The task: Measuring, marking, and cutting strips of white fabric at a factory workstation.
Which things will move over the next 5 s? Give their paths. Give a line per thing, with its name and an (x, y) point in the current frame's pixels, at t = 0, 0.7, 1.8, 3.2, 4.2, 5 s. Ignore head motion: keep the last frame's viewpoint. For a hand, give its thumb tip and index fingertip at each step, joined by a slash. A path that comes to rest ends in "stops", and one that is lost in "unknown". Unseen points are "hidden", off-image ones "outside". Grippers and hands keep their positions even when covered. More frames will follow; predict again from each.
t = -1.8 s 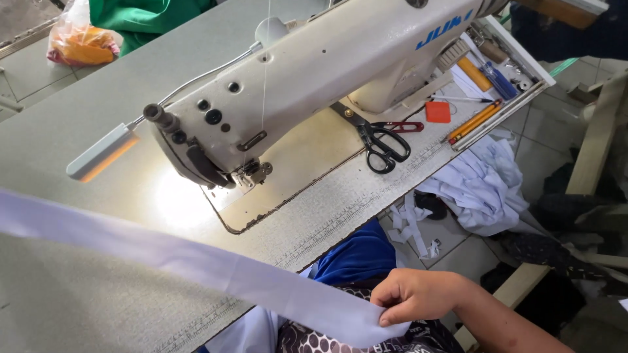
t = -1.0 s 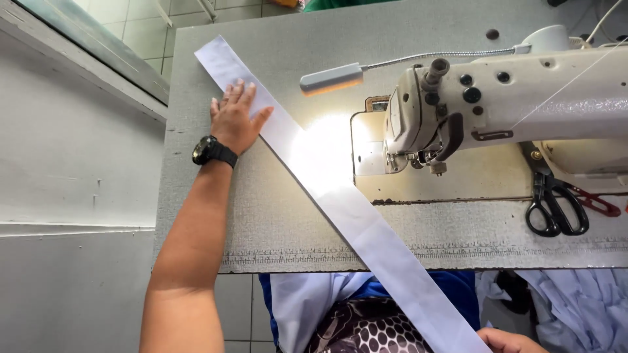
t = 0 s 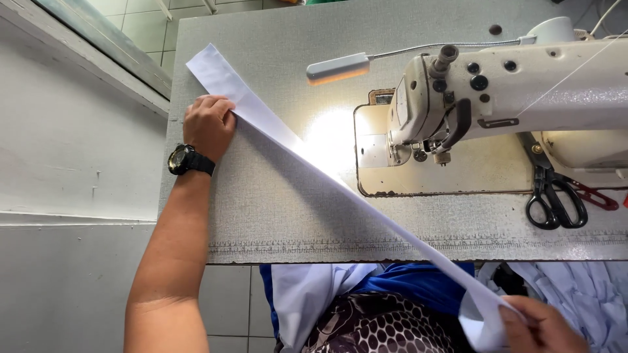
long white fabric strip: (334, 186) (276, 252) (277, 161) (348, 218) (149, 116) (332, 200)
left hand: (228, 112)/(234, 106) (100, 212)/(105, 214) (383, 273)/(374, 262) (140, 146)/(148, 154) (169, 244)/(164, 236) (395, 326)/(381, 305)
right hand: (501, 312)/(497, 301) (367, 203)/(368, 209) (417, 281)/(397, 275) (582, 270)/(578, 262) (279, 250)/(270, 204) (432, 351)/outside

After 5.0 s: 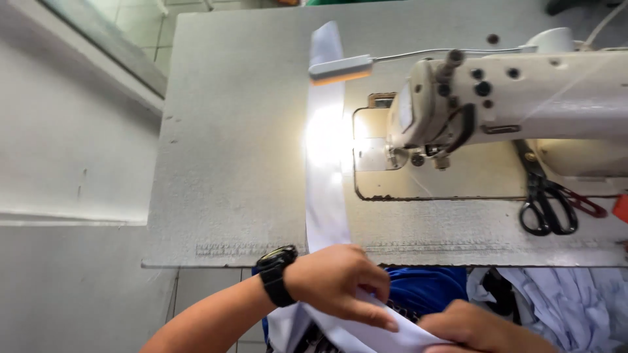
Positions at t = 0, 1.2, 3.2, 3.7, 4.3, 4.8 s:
long white fabric strip: (328, 201) hidden hidden hidden (288, 186) (289, 177)
right hand: (425, 352)/outside (520, 302)/(512, 290) outside outside/(623, 236) outside outside

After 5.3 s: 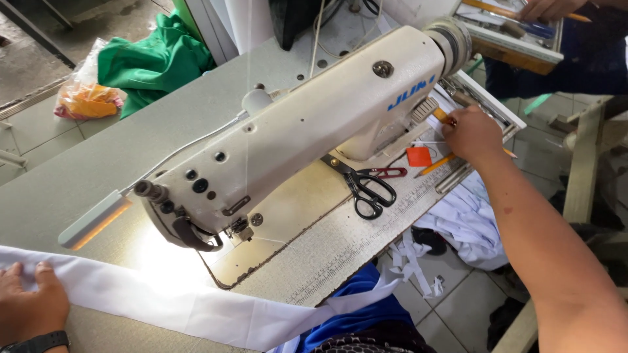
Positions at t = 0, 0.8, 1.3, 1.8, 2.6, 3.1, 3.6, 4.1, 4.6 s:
long white fabric strip: (167, 302) (171, 297) (183, 301) (185, 297) (192, 276) (184, 283) (185, 289) (200, 295) (192, 304)
yellow-orange ruler: (442, 116) (476, 131) (363, 245) outside hidden hidden outside outside (233, 335)
yellow pencil: (500, 148) hidden hidden (339, 293) hidden hidden hidden (350, 294) (346, 299)
left hand: (40, 264)/(17, 265) (47, 264)/(13, 260) (115, 274)/(62, 254) (153, 279)/(108, 253) outside (3, 230)/outside (86, 256)/(37, 230) (192, 276)/(134, 249) (172, 274)/(103, 267)
right hand: (444, 124)/(449, 125) (503, 178)/(516, 176) (406, 284)/(425, 296) (300, 336)/(267, 305) unknown

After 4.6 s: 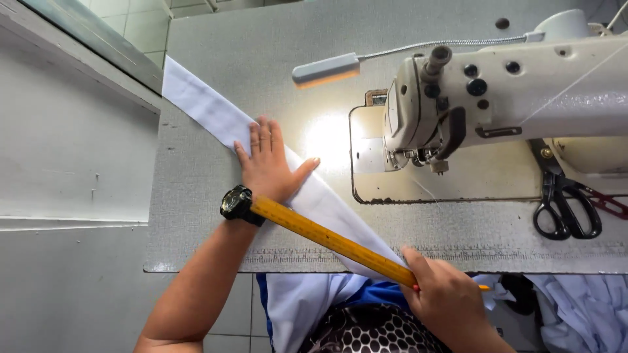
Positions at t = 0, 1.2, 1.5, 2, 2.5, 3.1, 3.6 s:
long white fabric strip: (309, 194) (321, 191) (319, 194) (324, 179) (335, 176) stops
large white fabric piece: (299, 304) (299, 304) (299, 304) (299, 304) (299, 304) (311, 314) (291, 334)
yellow-orange ruler: (334, 241) (432, 271) (519, 285) (506, 188) (473, 164) (480, 168) (480, 168)
yellow pencil: (456, 287) hidden hidden (599, 271) (560, 228) (519, 181) (519, 181)
left hand: (318, 161)/(271, 121) (270, 107)/(227, 76) (287, 115)/(254, 78) (306, 128)/(276, 90) (289, 323)/(286, 288) (278, 352)/(283, 347) (265, 330)/(265, 332)
right hand: (402, 280)/(405, 251) (490, 325)/(498, 333) outside/(575, 349) (507, 226)/(534, 238) (502, 175)/(515, 165) (343, 317)/(339, 297) (309, 307)/(299, 296)

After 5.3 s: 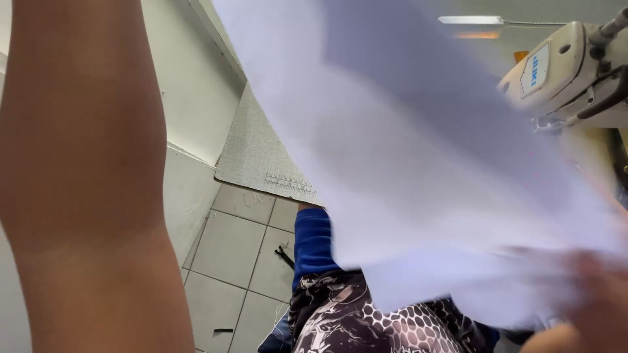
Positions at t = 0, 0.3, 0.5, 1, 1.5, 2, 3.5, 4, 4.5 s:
large white fabric piece: (422, 167) (308, 162) (301, 192) (311, 182) (308, 151) (341, 147) (330, 130) (333, 132) (349, 104)
right hand: (443, 280)/(419, 261) (388, 349)/(369, 335) (341, 299)/(337, 281) (407, 254)/(422, 243) (396, 266)/(400, 263) (425, 261)/(437, 270) unknown

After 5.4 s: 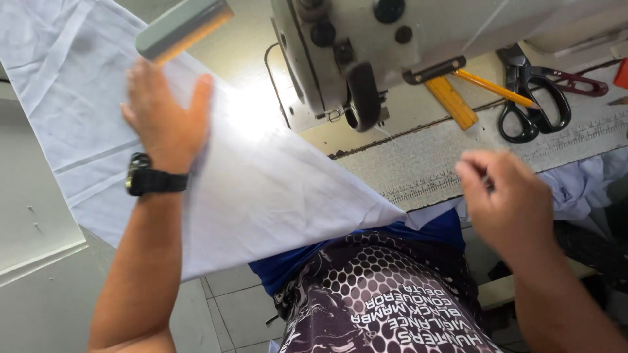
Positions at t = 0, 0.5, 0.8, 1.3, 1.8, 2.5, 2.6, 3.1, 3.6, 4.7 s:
long white fabric strip: (293, 119) (293, 119) (293, 119) (303, 177) (313, 208) hidden hidden hidden hidden (171, 98)
large white fabric piece: (206, 172) (203, 172) (165, 181) (148, 207) (144, 213) (156, 221) (157, 222) (160, 214) (152, 211) (143, 196)
black tailor's scissors: (525, 90) (525, 90) (513, 82) (582, 41) (572, 151) (390, 189) (388, 188) (386, 190) (362, 201) (456, 129)
left hand: (206, 82)/(147, 61) (180, 50)/(133, 30) (324, 181)/(275, 143) (297, 190)/(239, 143) (300, 236)/(253, 177) (298, 263)/(261, 197) (298, 264)/(260, 197) (300, 261)/(260, 195) (300, 261)/(259, 195) (325, 227)/(270, 168)
right hand: (464, 169)/(466, 161) (523, 131)/(533, 90) (524, 128)/(530, 83) (582, 98)/(586, 101) (593, 224)/(584, 152) (413, 227)/(389, 202) (408, 227)/(388, 201) (405, 225)/(395, 203) (378, 234)/(384, 212) (449, 182)/(444, 116)

